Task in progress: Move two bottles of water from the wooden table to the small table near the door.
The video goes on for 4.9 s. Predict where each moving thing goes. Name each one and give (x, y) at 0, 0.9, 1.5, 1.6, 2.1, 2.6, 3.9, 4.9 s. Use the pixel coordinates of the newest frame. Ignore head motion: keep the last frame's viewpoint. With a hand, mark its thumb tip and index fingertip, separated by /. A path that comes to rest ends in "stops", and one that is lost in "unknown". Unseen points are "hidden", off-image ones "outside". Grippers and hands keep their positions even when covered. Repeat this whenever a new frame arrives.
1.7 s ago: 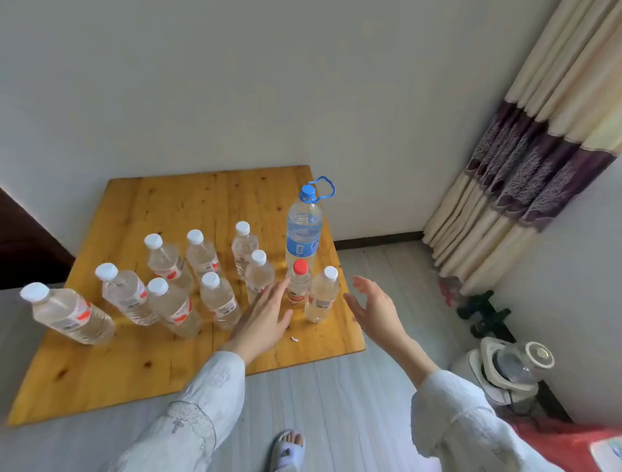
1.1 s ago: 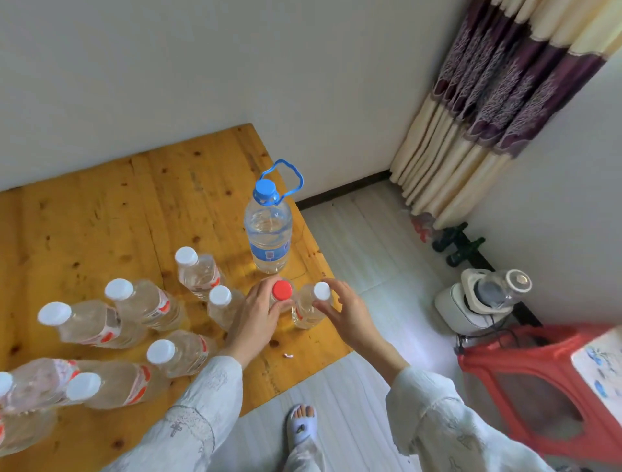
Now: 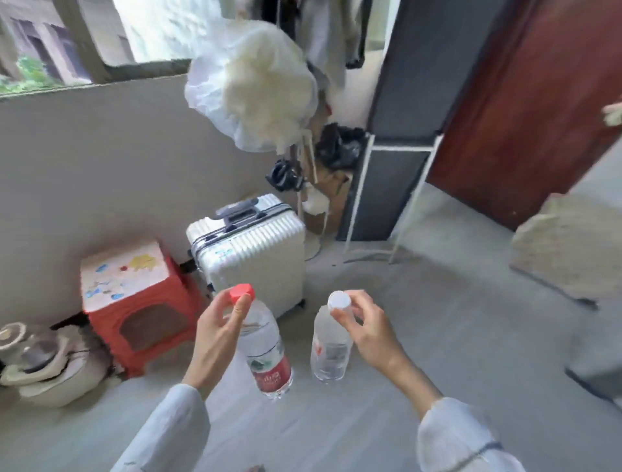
red-capped water bottle: (261, 343) (566, 195) outside outside outside outside outside outside
white-capped water bottle: (331, 340) (610, 228) outside outside outside outside outside outside
left hand: (249, 294)/(256, 289) (568, 189)/(569, 193) outside outside outside outside outside/(617, 168) (590, 165)/(584, 167)
right hand: (328, 310)/(330, 301) outside outside outside outside outside outside (596, 156)/(587, 160)

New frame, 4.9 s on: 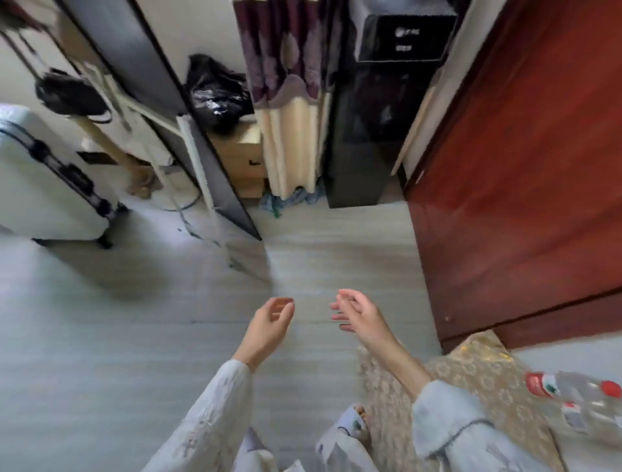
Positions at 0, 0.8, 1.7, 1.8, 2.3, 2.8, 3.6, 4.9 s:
left hand: (293, 304)/(296, 303) outside outside outside outside outside outside outside
right hand: (338, 299)/(335, 295) outside outside outside outside outside outside outside

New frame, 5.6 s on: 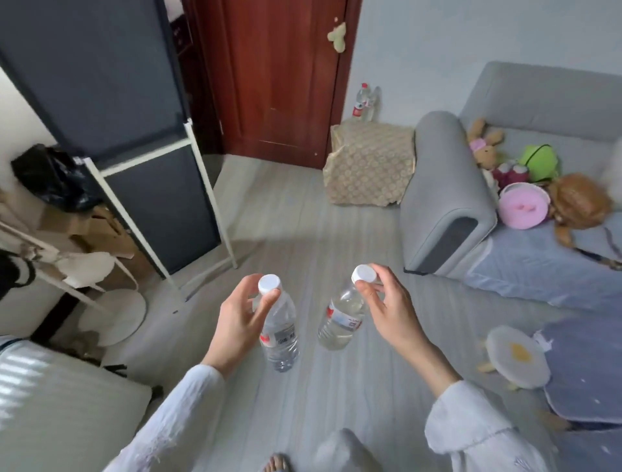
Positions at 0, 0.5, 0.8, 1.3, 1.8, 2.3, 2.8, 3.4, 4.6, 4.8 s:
white-capped water bottle: (278, 325) (349, 192) (365, 146) (364, 89) (375, 76) (387, 69) (389, 82) (388, 85) (403, 46) hidden
white-capped water bottle: (346, 310) (390, 196) (398, 154) (389, 103) (397, 83) (404, 70) (396, 84) (394, 88) (410, 46) hidden
left hand: (277, 289)/(275, 282) (350, 168)/(346, 170) (362, 130)/(360, 129) (365, 80)/(366, 76) (375, 69)/(374, 69) (387, 69)/(384, 70) (386, 88)/(387, 87) (382, 93)/(385, 91) (357, 68)/(352, 72) (358, 79)/(353, 83)
right hand: (356, 282)/(360, 270) (398, 173)/(400, 170) (403, 137)/(404, 134) (396, 90)/(398, 89) (400, 73)/(402, 74) (405, 64)/(407, 66) (397, 85)/(398, 86) (394, 92)/(393, 92) (362, 62)/(357, 65) (354, 70)/(349, 71)

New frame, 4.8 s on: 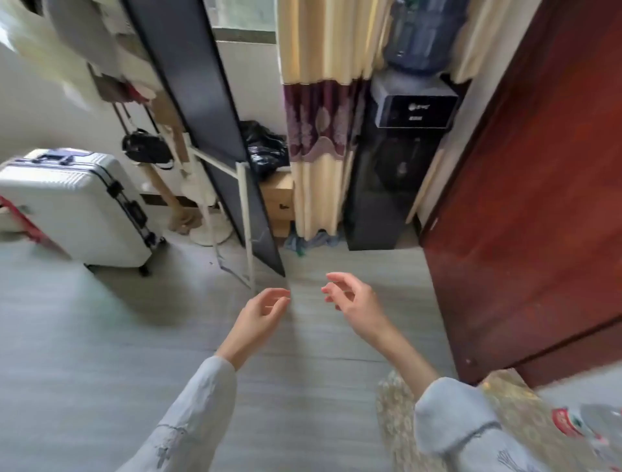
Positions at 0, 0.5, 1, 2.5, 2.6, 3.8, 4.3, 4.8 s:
left hand: (287, 300)/(292, 297) outside outside outside outside outside outside outside
right hand: (326, 287)/(323, 280) outside outside outside outside outside outside outside

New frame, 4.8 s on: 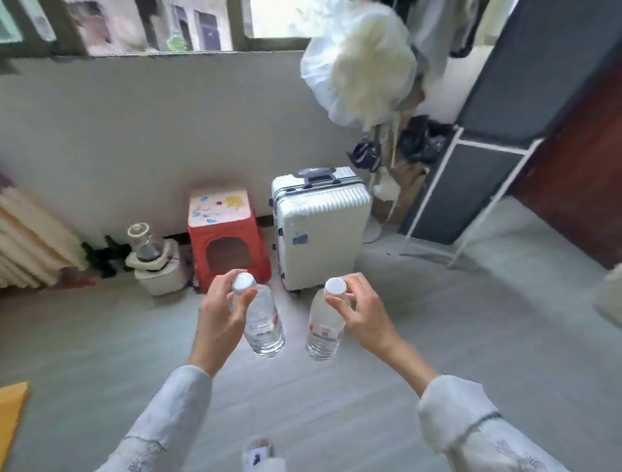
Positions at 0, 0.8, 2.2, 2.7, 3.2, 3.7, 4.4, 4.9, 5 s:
white-capped water bottle: (259, 316) (541, 235) outside outside outside outside outside stops
white-capped water bottle: (328, 319) (603, 278) outside outside outside outside outside outside outside
left hand: (252, 289)/(249, 272) (583, 205)/(586, 198) outside outside outside outside outside outside outside
right hand: (326, 294)/(330, 288) outside outside outside outside outside outside outside outside

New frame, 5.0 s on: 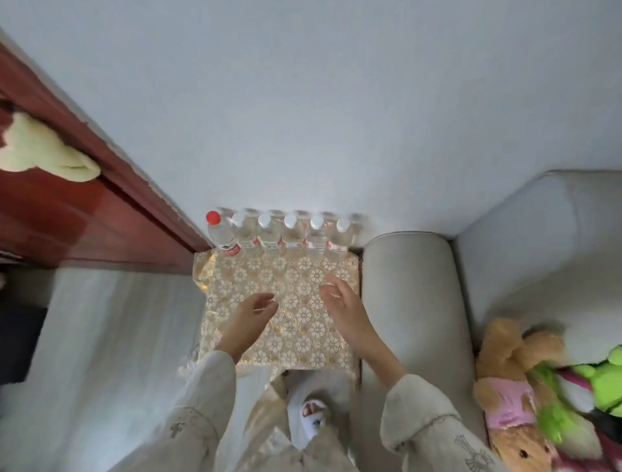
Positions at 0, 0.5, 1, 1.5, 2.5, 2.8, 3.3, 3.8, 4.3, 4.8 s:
left hand: (278, 303)/(276, 295) outside unknown
right hand: (320, 288)/(320, 274) outside unknown

